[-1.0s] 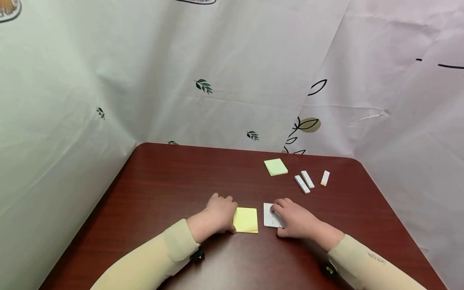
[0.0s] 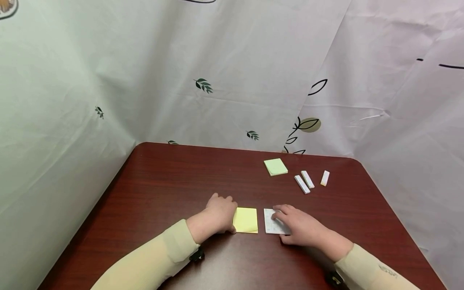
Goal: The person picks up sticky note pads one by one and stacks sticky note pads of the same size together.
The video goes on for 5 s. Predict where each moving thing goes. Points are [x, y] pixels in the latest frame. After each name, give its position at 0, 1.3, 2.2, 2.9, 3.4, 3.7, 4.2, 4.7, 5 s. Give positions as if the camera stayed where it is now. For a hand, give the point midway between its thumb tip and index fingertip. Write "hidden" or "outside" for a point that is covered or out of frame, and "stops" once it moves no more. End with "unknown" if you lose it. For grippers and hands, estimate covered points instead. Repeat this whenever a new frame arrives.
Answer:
green square sticky note pad with white backing: [276, 222] [273, 214] [277, 210] [279, 220] stops
right hand: [276, 229] [275, 218] [279, 209] [276, 214] [277, 215] [276, 215] [280, 211] [273, 215] [271, 215]

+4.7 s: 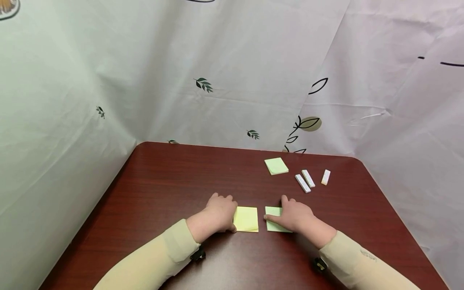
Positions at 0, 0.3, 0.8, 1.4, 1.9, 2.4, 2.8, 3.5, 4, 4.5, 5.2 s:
green square sticky note pad with white backing: [277, 219] [276, 219] [275, 219] [273, 220] [274, 220] [274, 220] [275, 221] [276, 214] [262, 212] [253, 218] [251, 220]
right hand: [273, 214] [272, 214] [271, 215] [266, 221] [266, 223] [273, 219] [277, 223] [279, 207] [266, 205] [254, 213] [251, 216]

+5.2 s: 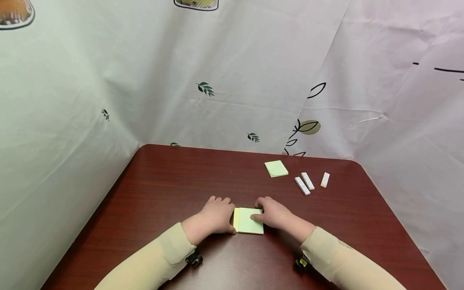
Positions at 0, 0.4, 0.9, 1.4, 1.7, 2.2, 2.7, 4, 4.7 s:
right hand: [252, 217] [255, 219] [251, 219] [248, 219] [248, 219] [248, 219] [248, 219] [270, 201] [273, 183]

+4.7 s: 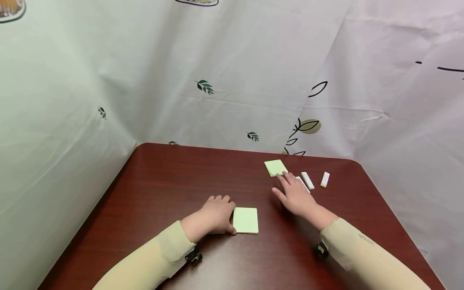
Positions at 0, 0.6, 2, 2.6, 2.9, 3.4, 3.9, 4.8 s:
light green square sticky note pad: [276, 168] [273, 168] [273, 173] [275, 187] [277, 197] [276, 211] [274, 219] [277, 219]
right hand: [273, 183] [271, 163] [267, 169] [268, 184] [271, 194] [271, 210] [268, 218] [275, 215]

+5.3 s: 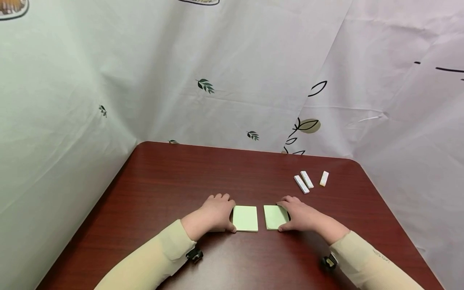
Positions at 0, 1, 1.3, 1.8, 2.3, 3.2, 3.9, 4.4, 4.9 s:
light green square sticky note pad: [277, 217] [279, 217] [276, 218] [267, 212] [252, 217] [251, 217] [246, 217] stops
left hand: [231, 223] [231, 223] [231, 223] [232, 222] [233, 221] [231, 221] [230, 221] [230, 220] [227, 200]
right hand: [276, 219] [278, 214] [277, 210] [268, 205] [251, 211] [251, 214] [247, 215] [247, 213] [264, 202]

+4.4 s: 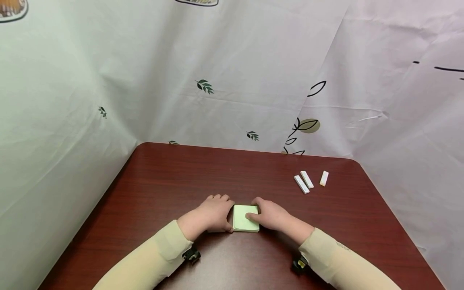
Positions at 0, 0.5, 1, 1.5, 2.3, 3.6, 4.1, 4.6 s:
narrow sticky note pad with white backing: [302, 184] [302, 184] [302, 184] [302, 184] [299, 182] [283, 211] [279, 217] [278, 214]
left hand: [230, 220] [227, 200] unknown
right hand: [246, 213] [263, 203] [288, 202] [292, 195] [296, 181] [280, 210] [275, 215] [277, 217]

